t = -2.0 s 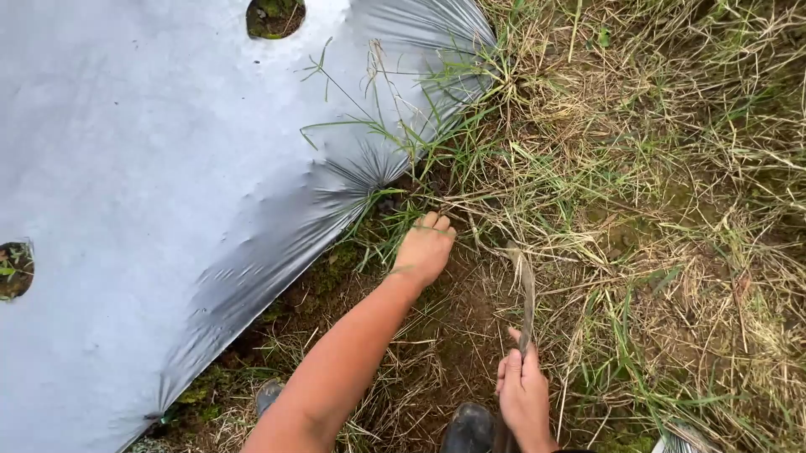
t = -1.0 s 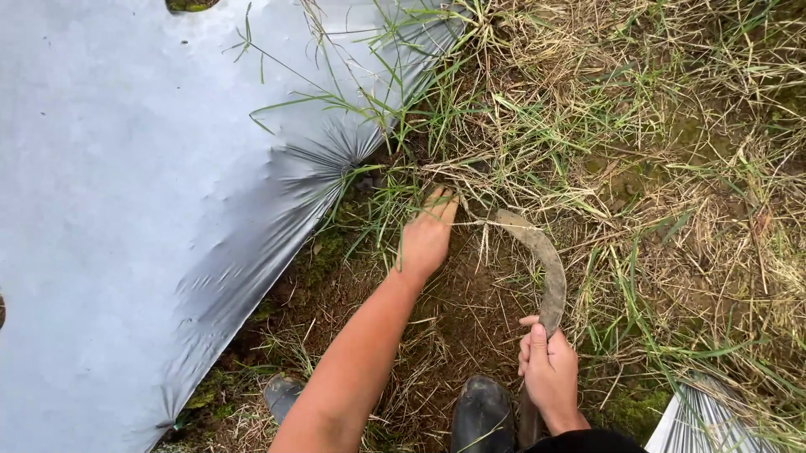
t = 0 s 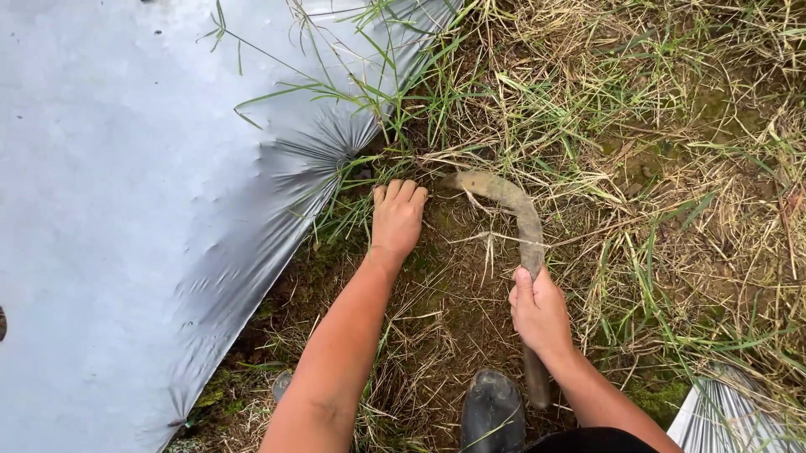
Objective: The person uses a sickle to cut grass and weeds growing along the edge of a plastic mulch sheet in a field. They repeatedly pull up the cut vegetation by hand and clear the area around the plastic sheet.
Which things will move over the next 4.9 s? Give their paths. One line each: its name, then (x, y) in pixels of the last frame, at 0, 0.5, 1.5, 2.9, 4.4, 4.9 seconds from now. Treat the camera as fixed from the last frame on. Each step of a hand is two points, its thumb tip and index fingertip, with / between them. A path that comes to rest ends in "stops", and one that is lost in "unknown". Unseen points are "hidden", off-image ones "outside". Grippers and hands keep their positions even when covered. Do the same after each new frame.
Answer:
curved sickle with wooden handle: (533, 255) (530, 256) (527, 266) (561, 286) (503, 244) (509, 255)
tuft of short green grass: (369, 199) (363, 201) (386, 204) (391, 198) (372, 198) (372, 199)
left hand: (423, 197)/(419, 201) (421, 200)/(418, 203) (414, 231)/(425, 233) (446, 237)/(458, 212) (409, 203)/(405, 201) (409, 206)/(406, 206)
right hand: (525, 272)/(510, 284) (522, 277)/(508, 292) (512, 292)/(503, 305) (544, 304)/(534, 317) (499, 265)/(491, 270) (503, 280)/(492, 287)

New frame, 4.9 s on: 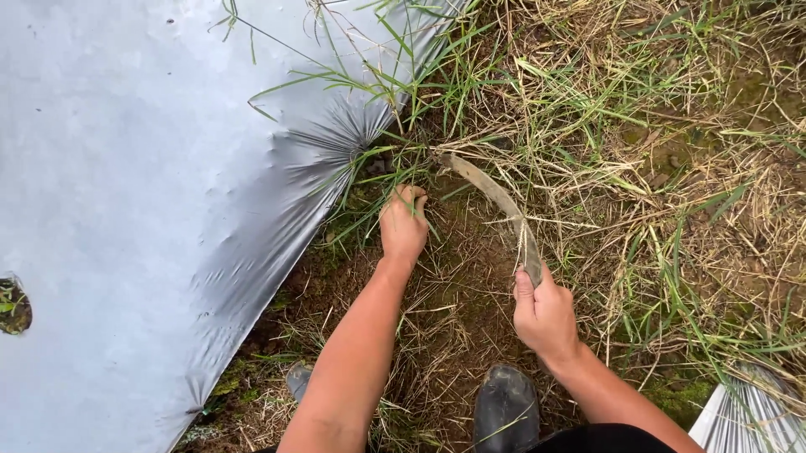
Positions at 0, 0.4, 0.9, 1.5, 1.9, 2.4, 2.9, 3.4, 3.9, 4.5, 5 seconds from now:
curved sickle with wooden handle: (528, 249) (514, 250) (515, 268) (566, 269) (515, 242) (532, 229) (533, 229) (532, 234) (525, 246) (506, 227) (496, 237)
tuft of short green grass: (385, 191) (385, 192) (392, 204) (385, 196) (373, 177) (371, 186) (371, 187) (371, 192) (384, 204) (376, 202) (374, 205)
left hand: (423, 198)/(421, 198) (425, 206)/(422, 206) (405, 239)/(403, 237) (431, 203)/(442, 178) (416, 179)/(411, 182) (419, 189)/(411, 190) (416, 187)/(411, 189) (410, 196)/(408, 194) (448, 232)/(436, 207) (400, 182)/(391, 189) (403, 187)/(396, 192)
right hand: (521, 275)/(510, 282) (512, 268)/(502, 268) (510, 283)/(503, 305) (546, 298)/(538, 316) (508, 264)/(501, 280) (519, 254)/(509, 274) (520, 258)/(510, 275) (518, 263)/(509, 281) (513, 267)/(504, 288) (497, 247)/(489, 267) (489, 255)/(484, 259)

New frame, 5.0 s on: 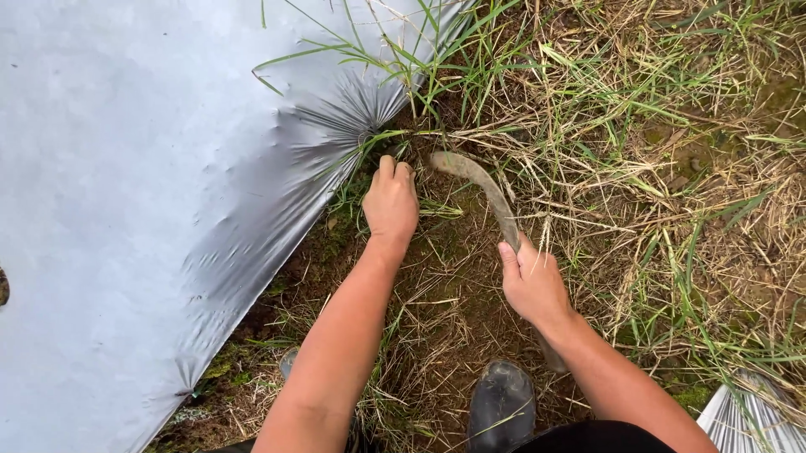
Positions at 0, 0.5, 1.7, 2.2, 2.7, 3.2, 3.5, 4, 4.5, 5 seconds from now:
curved sickle with wooden handle: (509, 232) (523, 231) (498, 226) (505, 226) (503, 232) (550, 227) (527, 232) (496, 209) (497, 213) (501, 214)
tuft of short green grass: (382, 191) (389, 196) (390, 193) (395, 195) (397, 213) (423, 259) stops
left hand: (412, 173)/(405, 178) (415, 210)/(409, 209) (408, 204)/(409, 210) (406, 207)/(407, 209) (417, 236)/(421, 241) (434, 163)/(440, 143) (407, 149)/(404, 144) (401, 155)/(395, 155) (398, 162)/(395, 160) (400, 170)/(397, 168)
right hand: (500, 250)/(494, 253) (512, 252)/(507, 272) (497, 246)/(490, 254) (503, 244)/(497, 249) (498, 251)/(493, 259) (535, 253)/(527, 274) (519, 251)/(509, 274) (490, 225)/(485, 237) (490, 228)/(485, 242) (495, 231)/(491, 244)

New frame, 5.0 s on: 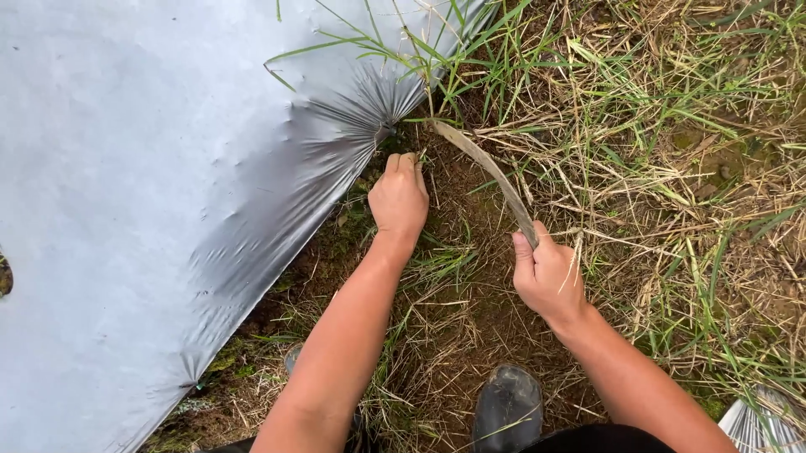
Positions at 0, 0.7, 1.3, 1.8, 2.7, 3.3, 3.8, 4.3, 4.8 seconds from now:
curved sickle with wooden handle: (523, 219) (530, 247) (517, 291) (549, 312) (553, 324) (544, 315) (548, 305) stops
tuft of short green grass: (442, 266) (442, 266) (475, 313) (400, 306) (445, 278) (442, 301) (402, 330) stops
left hand: (416, 168)/(412, 165) (446, 232)/(441, 231) (495, 324)/(473, 282) (394, 294)/(391, 279) (437, 253)/(437, 245) (430, 279)/(429, 269) (404, 201)/(383, 199) (415, 237)/(410, 239) (413, 223)/(415, 223)
right hand: (516, 237)/(510, 250) (526, 266)/(524, 282) (527, 310)/(528, 314) (550, 338)/(545, 334) (540, 341)/(536, 366) (530, 333)/(525, 354) (533, 328)/(533, 351) stops

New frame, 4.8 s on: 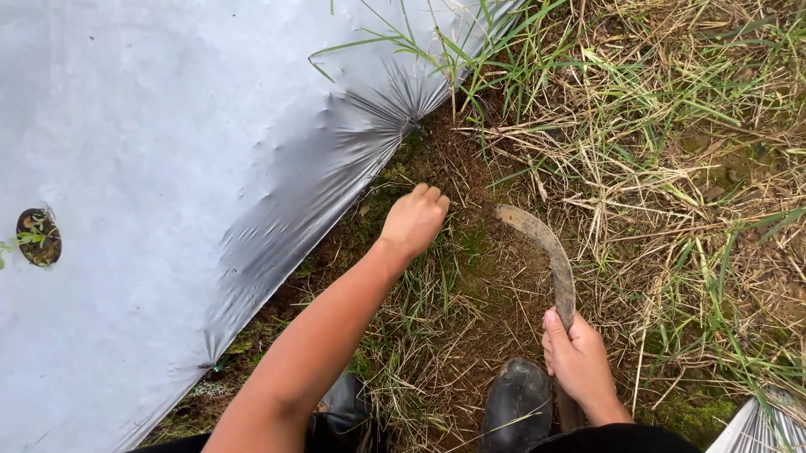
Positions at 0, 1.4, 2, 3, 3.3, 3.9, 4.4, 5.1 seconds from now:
curved sickle with wooden handle: (564, 294) (556, 293) (559, 291) (592, 286) (599, 283) (653, 292) (610, 292) (521, 199)
bunch of long grass stalks: (432, 52) (432, 52) (432, 52) (489, 141) (486, 159) (469, 204) (462, 204) (428, 193)
left hand: (433, 214)/(435, 213) (399, 306)/(414, 303) (447, 200)/(436, 192) (458, 161)/(478, 128) (473, 146)/(480, 131) (452, 185)/(478, 153) (469, 156)/(453, 157) (430, 143)/(424, 152)
right hand: (547, 316)/(546, 339) (541, 315)/(540, 334) (543, 317)/(541, 334) (568, 311)/(562, 329) (573, 309)/(568, 329) (604, 314)/(593, 331) (578, 318)/(566, 333) (520, 220)/(505, 229)

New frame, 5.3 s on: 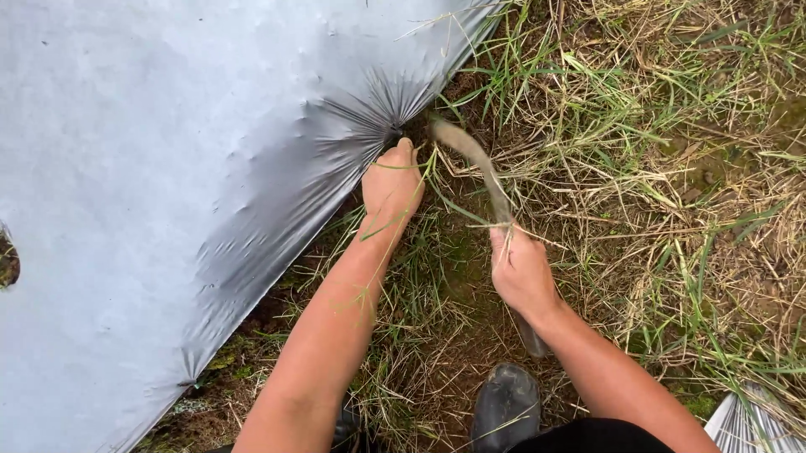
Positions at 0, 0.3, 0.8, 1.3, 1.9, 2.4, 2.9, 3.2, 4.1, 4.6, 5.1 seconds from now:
curved sickle with wooden handle: (500, 206) (498, 215) (543, 219) (526, 214) (521, 215) (546, 222) (518, 211) (527, 208) (569, 222) (554, 226) (528, 203)
bunch of long grass stalks: (409, 204) (420, 207) (446, 195) (415, 174) (405, 180) (437, 193) (428, 208) (428, 208) (444, 210) (441, 205) (439, 218)
left hand: (412, 150)/(409, 163) (405, 150)/(402, 159) (463, 121)/(441, 162) (420, 143)/(421, 150) (404, 154)/(407, 159) (445, 166)/(446, 171) (416, 168)/(432, 171) (416, 169)/(429, 176) (446, 166)/(448, 181) (445, 171)/(448, 180) (415, 176)/(426, 178)
right hand: (499, 232)/(486, 241) (498, 234)/(488, 230) (522, 249)/(505, 269) (509, 240)/(499, 265) (507, 242)/(494, 265) (530, 253)/(513, 278) (509, 237)/(501, 259) (513, 236)/(503, 257) (549, 252)/(534, 281) (539, 255)/(527, 285) (525, 217)/(513, 246)

